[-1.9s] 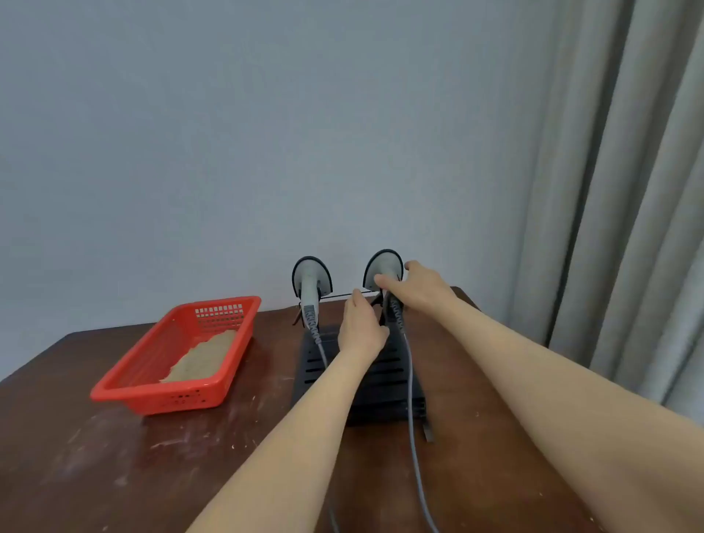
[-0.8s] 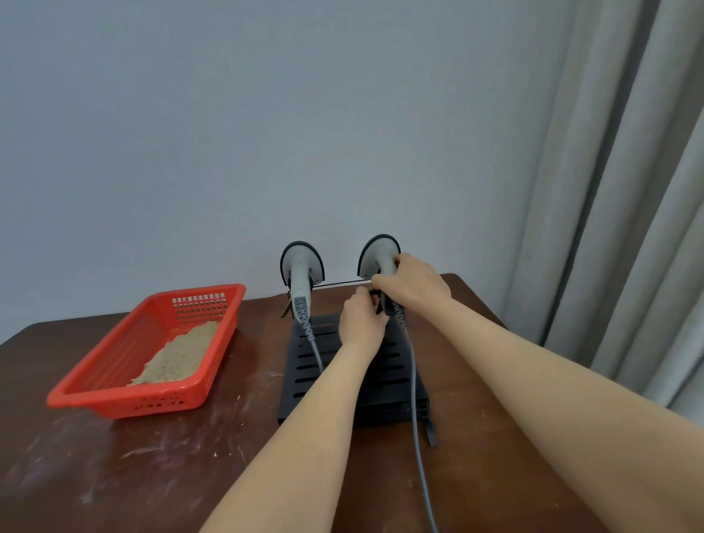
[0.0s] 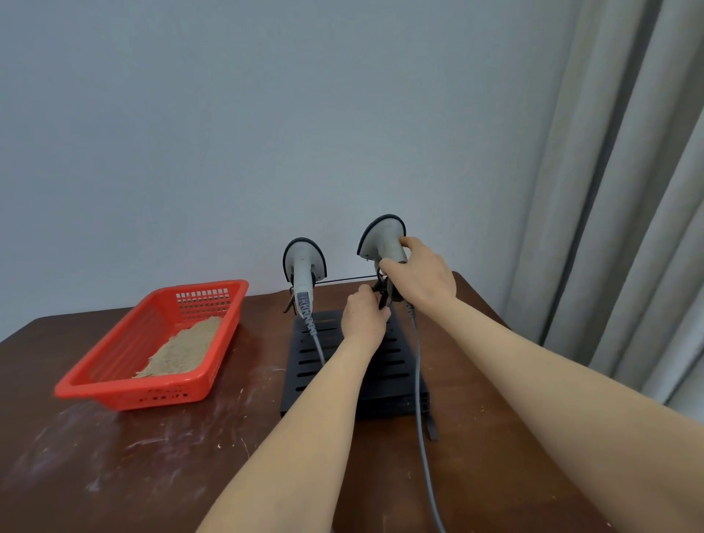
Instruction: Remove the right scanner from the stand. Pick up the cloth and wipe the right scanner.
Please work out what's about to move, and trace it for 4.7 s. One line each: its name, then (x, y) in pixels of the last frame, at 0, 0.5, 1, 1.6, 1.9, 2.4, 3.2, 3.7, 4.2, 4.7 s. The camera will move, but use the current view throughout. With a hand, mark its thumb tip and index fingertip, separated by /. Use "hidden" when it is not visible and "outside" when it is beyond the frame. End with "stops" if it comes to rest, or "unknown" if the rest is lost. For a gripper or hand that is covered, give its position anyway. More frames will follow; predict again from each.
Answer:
gray and black barcode scanner: (389, 246) (386, 243) (360, 247) (392, 278) (405, 286) (396, 299) (392, 302) (382, 303) (367, 310) (364, 306)
left hand: (383, 307)/(373, 301) (376, 309)/(358, 293) (348, 241)/(361, 259) (383, 260)/(388, 278) (348, 292)/(360, 288) (260, 267)/(290, 267) (241, 274)/(269, 270) (223, 267)/(261, 269) (188, 253)/(258, 273) (196, 250)/(262, 272)
right hand: (385, 260)/(398, 240) (387, 261)/(387, 237) (379, 278)/(366, 251) (370, 249)/(355, 298) (379, 278)/(373, 305) (366, 301)/(367, 314) (360, 303)/(372, 317) (347, 300)/(346, 319) (331, 316)/(349, 329) (329, 315)/(333, 326)

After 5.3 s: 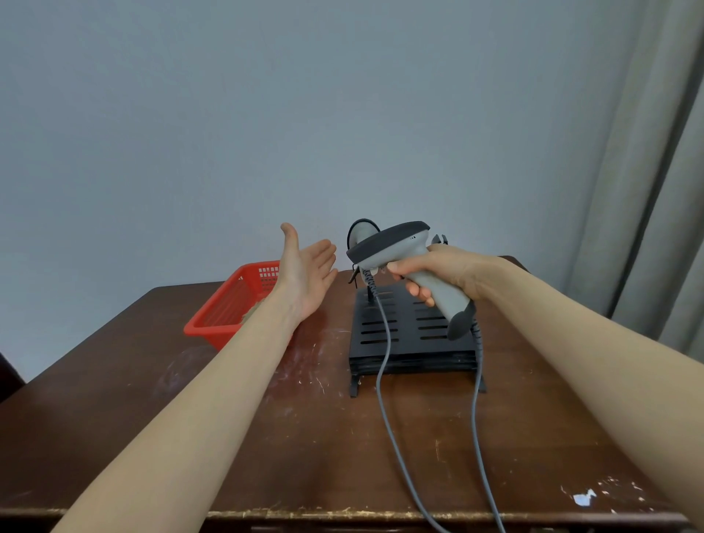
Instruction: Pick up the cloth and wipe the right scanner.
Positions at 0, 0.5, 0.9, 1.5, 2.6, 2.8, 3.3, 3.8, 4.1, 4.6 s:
gray and black barcode scanner: (414, 264) (407, 259) (392, 250) (357, 244) (409, 239) (434, 242) (459, 257) (455, 266) stops
beige cloth: (250, 312) (253, 308) (254, 306) (256, 304) (280, 230) (331, 204) (474, 210) (459, 237) (469, 277) (455, 239)
left hand: (288, 220)/(332, 245) (280, 217)/(324, 241) (268, 221)/(322, 246) (273, 297)/(263, 292) (287, 225)/(275, 203) (336, 216)/(318, 182) (416, 237)/(407, 228) (445, 254)/(449, 238) (463, 294)/(479, 272) (447, 258)/(457, 238)
right hand: (385, 270)/(398, 281) (378, 265)/(391, 276) (364, 254)/(368, 264) (345, 255)/(342, 252) (396, 231)/(389, 239) (431, 219)/(409, 245) (463, 255)/(435, 266) (463, 259)/(441, 270) (471, 267)/(458, 277) (468, 263)/(447, 271)

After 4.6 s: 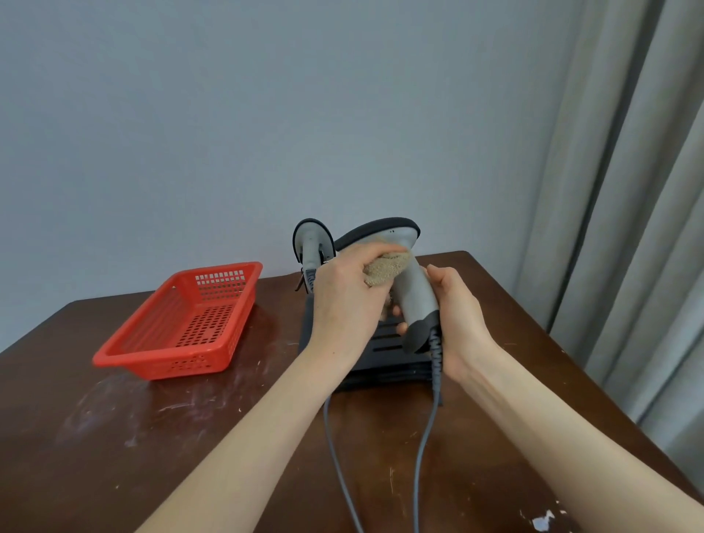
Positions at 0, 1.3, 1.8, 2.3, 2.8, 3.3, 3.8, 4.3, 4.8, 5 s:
gray and black barcode scanner: (405, 273) (409, 257) (404, 279) (399, 282) (395, 285) (393, 283) (394, 281) (401, 277) (393, 255) (404, 255)
beige cloth: (386, 268) (420, 310) (401, 275) (390, 265) (385, 264) (383, 262) (375, 269) (384, 267) (393, 305) (358, 278)
left hand: (395, 266)/(405, 244) (419, 310)/(444, 290) (405, 269)/(416, 253) (394, 266)/(405, 237) (394, 262)/(397, 239) (390, 265)/(397, 239) (388, 263)/(394, 245) (395, 262)/(400, 244) (398, 317)/(409, 299) (355, 287)/(367, 262)
right hand: (419, 270)/(397, 279) (426, 263)/(409, 275) (405, 266)/(387, 271) (403, 270)/(386, 261) (397, 275)/(379, 258) (414, 256)/(384, 262) (425, 251)/(388, 257) (430, 250)/(396, 255) (421, 247)/(387, 263) (424, 249)/(400, 264)

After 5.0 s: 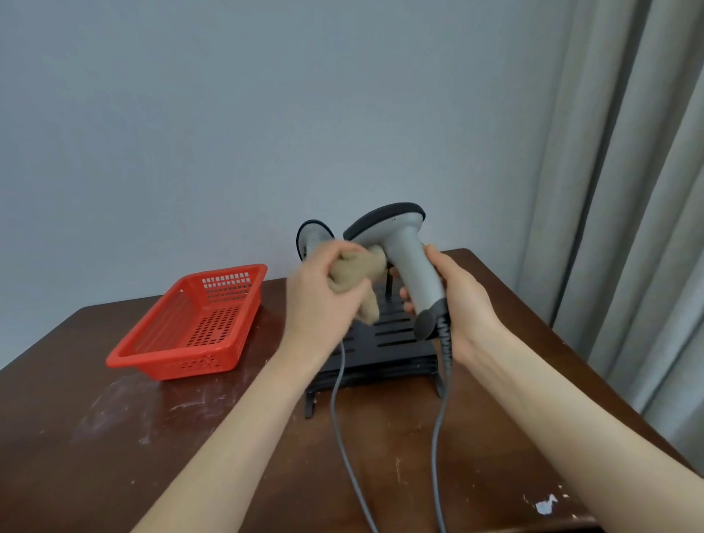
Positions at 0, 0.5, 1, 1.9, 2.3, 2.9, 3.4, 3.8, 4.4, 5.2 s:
gray and black barcode scanner: (405, 252) (397, 244) (363, 234) (388, 238) (362, 229) (359, 230) (353, 268) (364, 279) (370, 280) (373, 267)
beige cloth: (361, 275) (398, 297) (402, 275) (347, 287) (368, 289) (387, 286) (414, 277) (421, 265) (398, 282) (402, 257)
left hand: (358, 283)/(369, 259) (397, 286)/(407, 272) (425, 299)/(403, 260) (333, 267)/(338, 254) (336, 248)/(371, 255) (393, 265)/(415, 260) (389, 280)/(396, 278) (378, 291)/(390, 291) (371, 287)/(392, 291) (356, 270)/(389, 279)
right hand: (424, 245)/(401, 260) (418, 253)/(403, 251) (404, 230)/(370, 255) (380, 251)/(376, 245) (364, 258)/(364, 252) (384, 250)/(376, 252) (411, 244)/(399, 250) (420, 251)/(421, 243) (387, 286)/(366, 277) (405, 261)/(380, 250)

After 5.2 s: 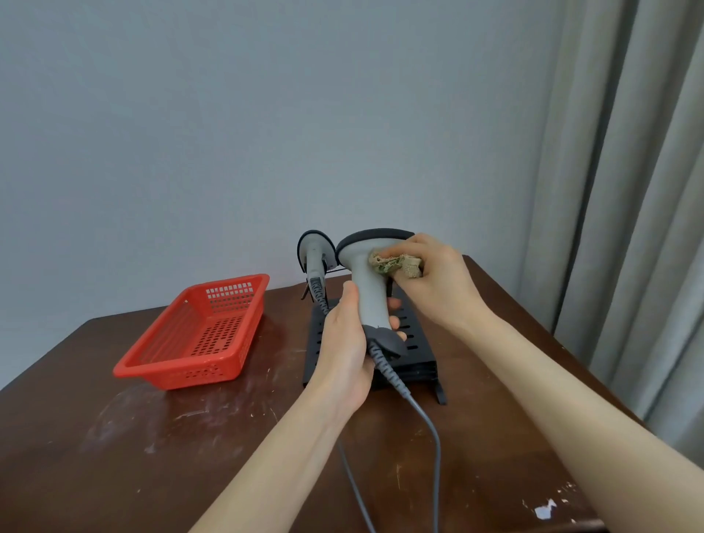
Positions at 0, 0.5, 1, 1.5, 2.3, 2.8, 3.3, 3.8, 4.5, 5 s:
gray and black barcode scanner: (370, 276) (363, 271) (365, 281) (360, 275) (358, 284) (361, 288) (359, 279) (361, 281) stops
beige cloth: (398, 265) (393, 261) (382, 275) (375, 292) (383, 272) (375, 275) (374, 294) (379, 292) (393, 271) (412, 272)
left hand: (354, 279)/(386, 287) (340, 271)/(385, 283) (346, 282)/(385, 289) (324, 271)/(384, 288) (327, 272)/(383, 288) (331, 275)/(386, 289) (327, 274)/(391, 291) (333, 276)/(388, 290) (354, 280)/(384, 291) (349, 290)/(377, 297)
right hand: (402, 269)/(376, 259) (388, 266)/(366, 260) (375, 278)/(353, 281) (365, 296)/(349, 302) (373, 278)/(355, 273) (369, 277)/(348, 278) (366, 302)/(351, 310) (369, 304)/(360, 313) (389, 273)/(365, 273) (409, 264)/(383, 256)

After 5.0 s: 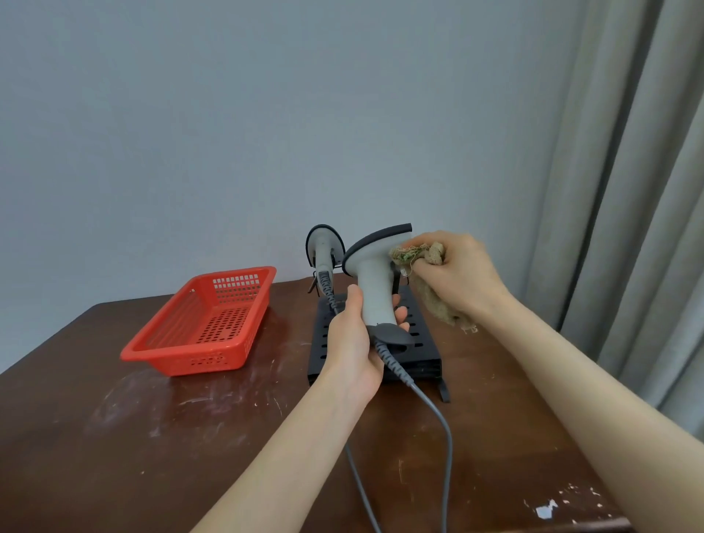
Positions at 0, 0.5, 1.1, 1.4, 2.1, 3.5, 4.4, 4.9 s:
beige cloth: (422, 269) (406, 283) (413, 279) (414, 294) (416, 319) (411, 279) (425, 287) (418, 310)
right hand: (419, 261)/(393, 252) (395, 290)/(380, 295) (406, 281)/(382, 272) (400, 297)/(379, 293) (394, 322)/(376, 321) (400, 278)/(378, 275) (414, 266)/(395, 256) (397, 284)/(367, 285)

